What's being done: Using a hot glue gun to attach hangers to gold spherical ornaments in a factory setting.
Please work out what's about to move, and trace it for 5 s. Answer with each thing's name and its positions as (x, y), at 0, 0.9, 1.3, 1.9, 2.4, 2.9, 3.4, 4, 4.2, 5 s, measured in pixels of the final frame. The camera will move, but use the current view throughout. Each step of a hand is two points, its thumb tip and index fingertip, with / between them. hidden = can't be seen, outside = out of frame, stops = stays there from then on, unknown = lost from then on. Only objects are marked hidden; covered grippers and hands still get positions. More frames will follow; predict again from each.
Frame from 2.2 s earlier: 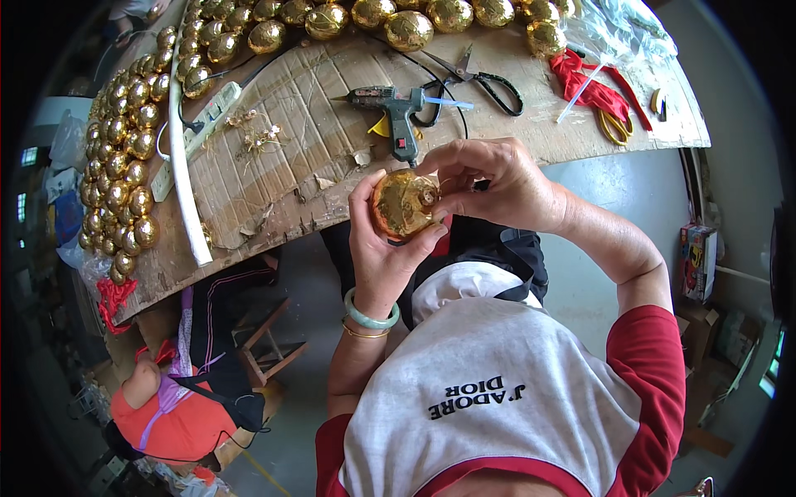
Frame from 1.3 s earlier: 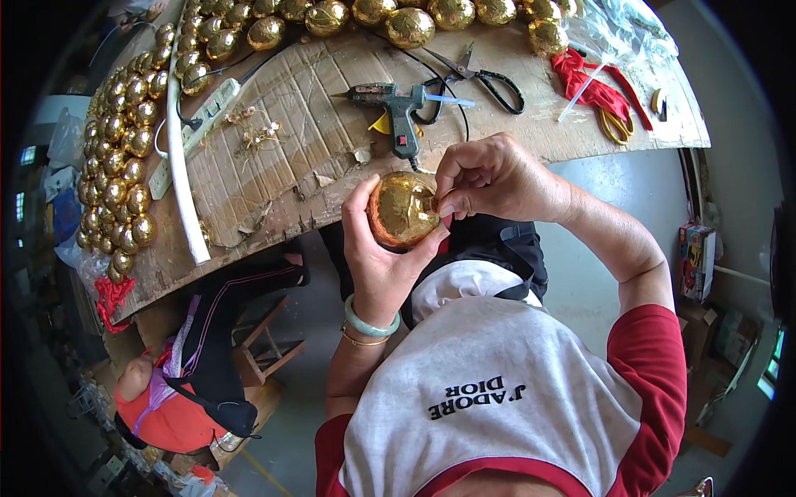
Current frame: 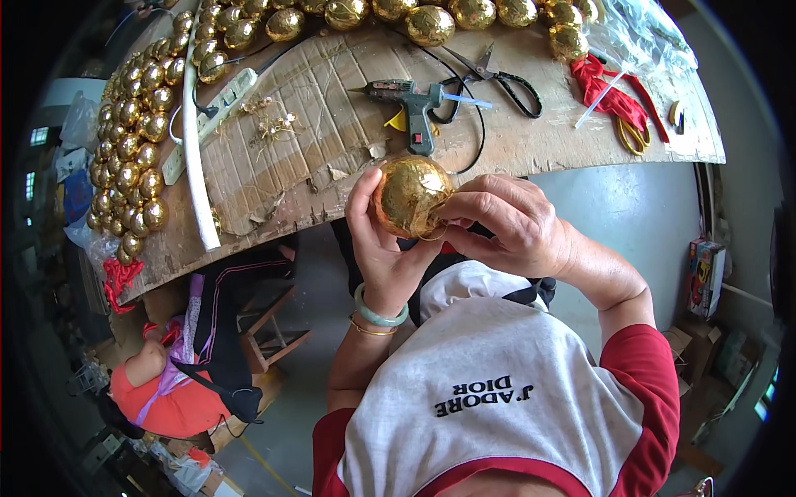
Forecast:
gold ball ornament: (413, 196) (407, 192) (406, 188) (405, 186) (403, 197) (333, 3) (437, 34) (433, 25) stops
gold ball ornament: (154, 214) (154, 214) (154, 214) (154, 214) (154, 214) (154, 214) (154, 214) (153, 203) (177, 188) (360, 204)
gold hanger cap with loop: (434, 224) (435, 210) (444, 194) (442, 192) hidden hidden hidden hidden hidden hidden
left hand: (451, 235)/(371, 171) (454, 230)/(360, 175) (452, 217)/(365, 168) (448, 208)/(371, 169) (416, 217)/(380, 173) (341, 217)/(316, 194) (268, 226)/(254, 217) (166, 187)/(149, 198) (162, 205)/(172, 178) (308, 209)/(371, 162)
right hand: (447, 230)/(445, 208) (443, 217)/(445, 193) (444, 219)/(447, 181) (444, 197)/(451, 184) (420, 245)/(397, 163) (330, 26)/outside (423, 45)/(405, 18) (506, 148)/(503, 132) (481, 161)/(480, 135) (403, 131)/(439, 114)

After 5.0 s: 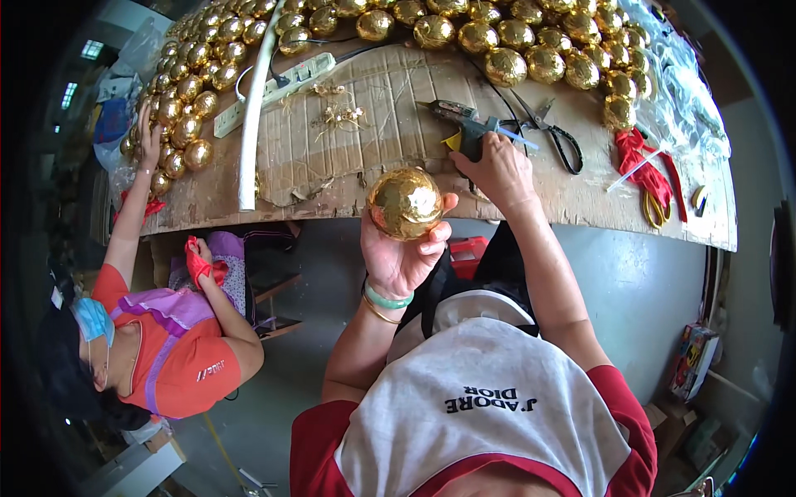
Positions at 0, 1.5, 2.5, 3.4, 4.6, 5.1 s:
gold ball ornament: (405, 204) (363, 234) hidden hidden hidden hidden
gold ball ornament: hidden hidden (193, 170) (181, 201) (387, 186) (385, 189)
dark green hot glue gun: (470, 128) (492, 141) (506, 142) (499, 138) (481, 223) (479, 224)
left hand: (359, 195)/(424, 172) (325, 243)/(361, 223) (282, 352)/(270, 347) (196, 179)/(177, 191) (378, 191)/(362, 162) (370, 192)/(364, 167)
right hand: (454, 154)/(488, 148) (493, 167)/(483, 158) (501, 164)/(493, 154) (507, 165)/(499, 156) (484, 248)/(487, 215) (484, 250)/(485, 208)

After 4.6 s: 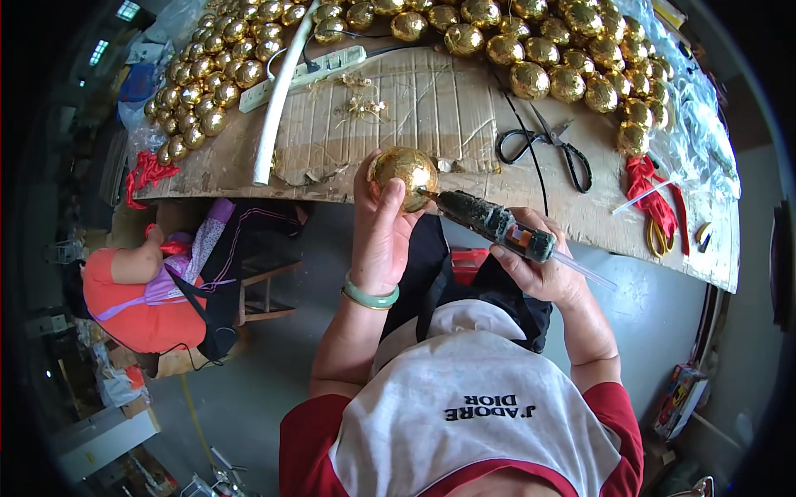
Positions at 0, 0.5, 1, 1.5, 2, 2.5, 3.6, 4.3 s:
gold ball ornament: (403, 179) (400, 182) (396, 182) (378, 213) (365, 222) (356, 229) (345, 218) (433, 206)
dark green hot glue gun: (495, 225) (494, 225) (491, 221) (481, 133) (474, 141) stops
gold hanger cap with loop: hidden hidden hidden hidden hidden hidden (392, 79) (477, 165)
left hand: (395, 180)/(381, 152) (386, 181)/(382, 157) (380, 181)/(379, 159) (355, 211)/(370, 197) (344, 223)/(361, 209) (336, 231)/(351, 214) (313, 228)/(337, 194) (391, 239)/(426, 145)
right hand: (493, 253)/(500, 221) (494, 254)/(499, 213) (491, 248)/(497, 216) (491, 139)/(470, 147) (436, 122)/(440, 121) (349, 80)/(351, 78) (404, 78)/(390, 69) (480, 177)/(481, 152)

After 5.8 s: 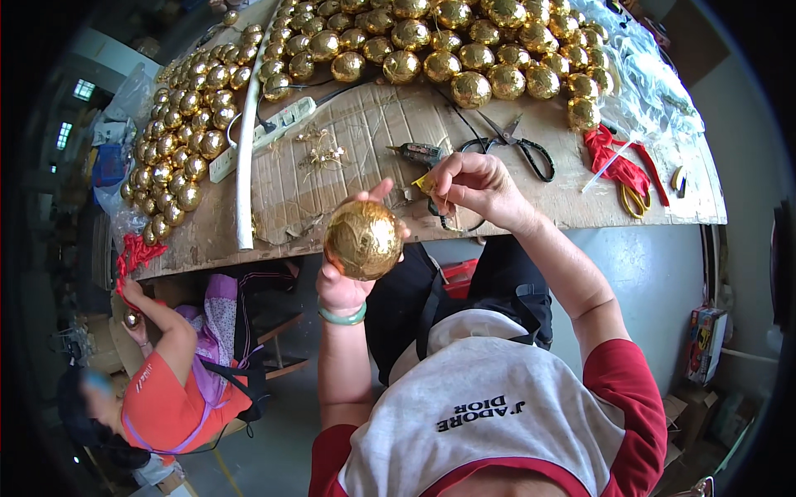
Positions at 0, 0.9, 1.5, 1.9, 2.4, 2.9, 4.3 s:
gold ball ornament: (363, 240) (373, 225) (405, 225) (410, 226) (404, 230) (408, 220) (417, 231)
gold hanger cap with loop: (433, 189) (416, 213) (442, 210) (457, 209) (445, 208) (438, 224) (440, 236)
left hand: (330, 272)/(369, 186) (320, 251)/(374, 182) (362, 246)/(412, 191) (366, 245)/(419, 194) (366, 245)/(412, 194) (395, 222)/(399, 201) (411, 227)/(412, 211)
right hand: (440, 189)/(440, 192) (428, 215)/(425, 205) (448, 209)/(446, 200) (456, 209)/(452, 201) (453, 214)/(449, 203) (458, 226)/(450, 217) (448, 247)/(447, 235)

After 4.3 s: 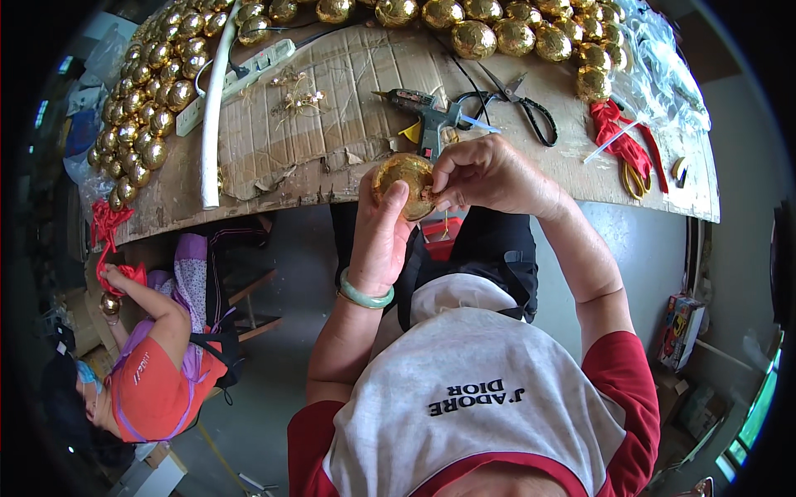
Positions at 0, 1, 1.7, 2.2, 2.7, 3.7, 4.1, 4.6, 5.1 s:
gold ball ornament: hidden hidden hidden hidden hidden hidden hidden (169, 97) (313, 193)
gold hanger cap with loop: (432, 194) (424, 170) (429, 178) (431, 181) hidden hidden hidden hidden hidden
left hand: (399, 182)/(400, 163) (374, 157)/(416, 150) (379, 166)/(417, 159) (380, 173)/(404, 166) (364, 172)/(392, 156) (215, 173)/(205, 164) (201, 93)/(177, 88) (184, 94)/(158, 94) (347, 207)/(285, 179)
right hand: (440, 206)/(440, 193) (435, 179)/(419, 159) (439, 187)/(425, 171) (436, 181)/(435, 173) (421, 213)/(401, 148) (446, 94)/(435, 72) (490, 184)/(493, 162) (468, 174)/(482, 152) (426, 141)/(460, 137)

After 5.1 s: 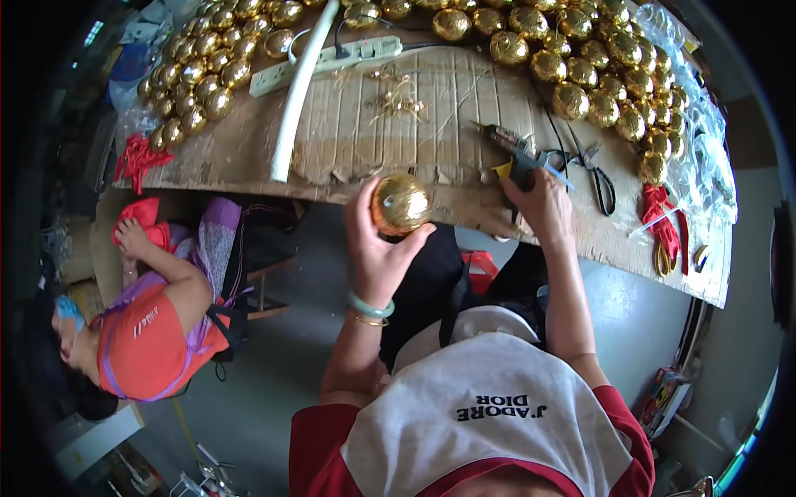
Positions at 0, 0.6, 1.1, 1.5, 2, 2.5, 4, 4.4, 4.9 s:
gold ball ornament: (400, 204) (424, 221) (430, 218) (434, 215) (433, 216) (451, 239) (419, 239) (438, 239) (401, 249)
dark green hot glue gun: (519, 153) (540, 248) (532, 249) (529, 248) (529, 228) (527, 168) stops
gold hanger cap with loop: hidden hidden hidden hidden hidden hidden (463, 84) (465, 51) (425, 54)
left hand: (429, 228)/(376, 181) (446, 240)/(406, 193) unknown
right hand: (504, 183)/(532, 188) (530, 279)/(529, 245) (526, 278)/(534, 262) (524, 277)/(531, 259) (530, 259)/(524, 239) (534, 188)/(527, 201) (467, 81)/(462, 83) (466, 46)/(461, 50) (437, 46)/(435, 46)

